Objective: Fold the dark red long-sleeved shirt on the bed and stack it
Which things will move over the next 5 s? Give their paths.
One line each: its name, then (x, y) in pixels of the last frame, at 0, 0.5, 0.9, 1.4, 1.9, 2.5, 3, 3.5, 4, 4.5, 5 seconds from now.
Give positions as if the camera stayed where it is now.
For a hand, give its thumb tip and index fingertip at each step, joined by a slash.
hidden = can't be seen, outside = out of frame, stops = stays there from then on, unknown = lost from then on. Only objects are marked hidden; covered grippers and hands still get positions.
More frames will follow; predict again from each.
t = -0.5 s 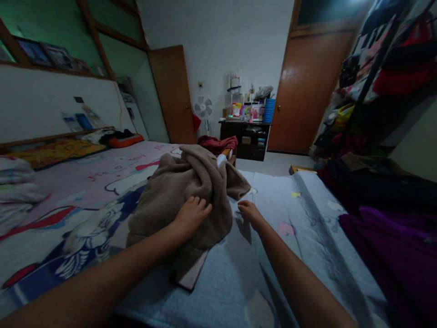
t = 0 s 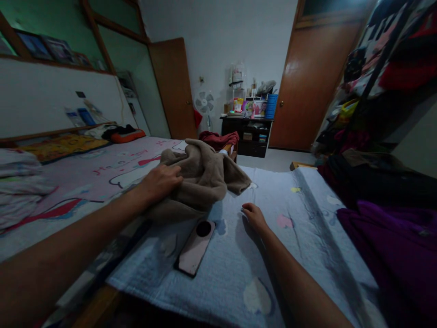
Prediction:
brown fleece garment: (191, 180) (182, 182) (172, 190) (173, 178) (170, 183) (167, 175) (164, 175) (159, 171) (165, 166) (162, 165) (182, 166)
left hand: (177, 182)/(176, 185) (165, 193)/(169, 190) (216, 211)/(225, 205) (177, 187)/(183, 187) (219, 198)/(222, 195) (217, 162)/(222, 155) (218, 169)/(210, 159) (201, 156)/(197, 154) (209, 175)/(207, 168) (181, 190)/(189, 185) (192, 153)/(192, 145)

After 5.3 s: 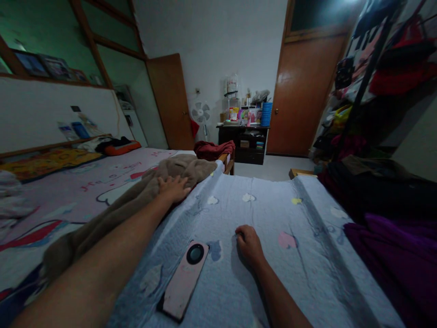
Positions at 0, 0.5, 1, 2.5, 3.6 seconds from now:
brown fleece garment: (142, 196) (130, 202) (124, 215) (165, 197) (165, 197)
purple fleece garment: (399, 266) (399, 266) (399, 266) (409, 303) (384, 315)
left hand: (190, 186)/(186, 176) (192, 178)/(185, 168) (192, 196)/(182, 184) (264, 232)/(267, 232) (343, 309)/(333, 258)
right hand: (240, 235)/(235, 233) (240, 237)/(235, 234) (249, 245)/(244, 237) (277, 269)/(270, 268) outside

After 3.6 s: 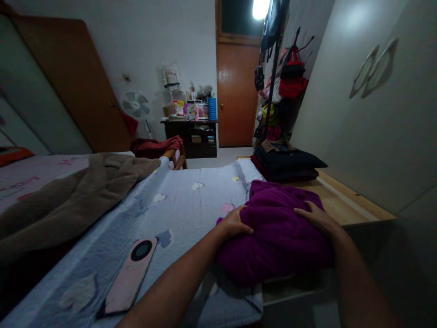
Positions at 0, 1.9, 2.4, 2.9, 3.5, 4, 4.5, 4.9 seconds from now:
purple fleece garment: (277, 230) (228, 212) (195, 221) (195, 222) (196, 223) (199, 218) (198, 220) (194, 211)
left hand: (253, 235)/(251, 209) (206, 199)/(202, 191) (174, 222)/(160, 216) (176, 224)/(165, 214) (188, 218)/(183, 205) (191, 227)/(188, 212) (198, 195)/(199, 187) (233, 232)/(243, 224)
right hand: (294, 208)/(300, 203) (250, 164)/(260, 150) (246, 198)/(255, 192) (276, 207)/(277, 201) (265, 193)/(270, 195) (255, 182)/(258, 180) (228, 178)/(228, 173) (221, 190)/(220, 173)

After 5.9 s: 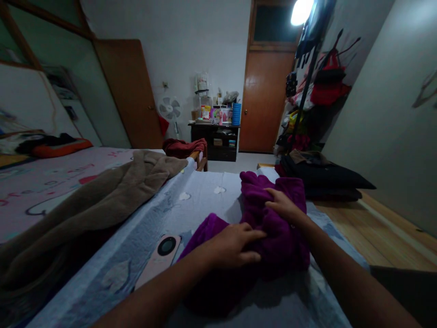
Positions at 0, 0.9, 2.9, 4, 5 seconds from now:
purple fleece garment: (253, 232) (256, 244) (228, 228) (134, 198) (102, 205)
left hand: (257, 252)/(265, 231) (260, 219)/(262, 214) (227, 195)/(224, 194) (147, 185)/(129, 165) (81, 181)/(81, 173)
right hand: (267, 204)/(261, 190) (278, 199)/(278, 187) (253, 197)/(256, 197) (156, 215)/(164, 203) (62, 292)/(85, 225)

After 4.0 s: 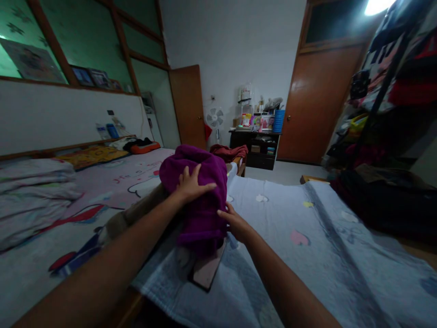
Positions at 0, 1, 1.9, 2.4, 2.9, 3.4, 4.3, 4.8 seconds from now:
purple fleece garment: (197, 193) (174, 194) (185, 187) stops
black shirt with brown collar: (389, 191) (389, 191) (389, 191) (389, 191) outside (429, 185) (317, 215) (325, 231)
left hand: (210, 184)/(197, 166) (170, 174)/(169, 168) (246, 213)/(248, 200) (274, 232)/(269, 222) stops
right hand: (218, 212)/(220, 202) (164, 253)/(173, 207) (285, 241)/(279, 229) (391, 214)/(396, 216) (416, 195)/(409, 200) (419, 185)/(423, 184) (319, 228)/(308, 223) (329, 245)/(331, 249)

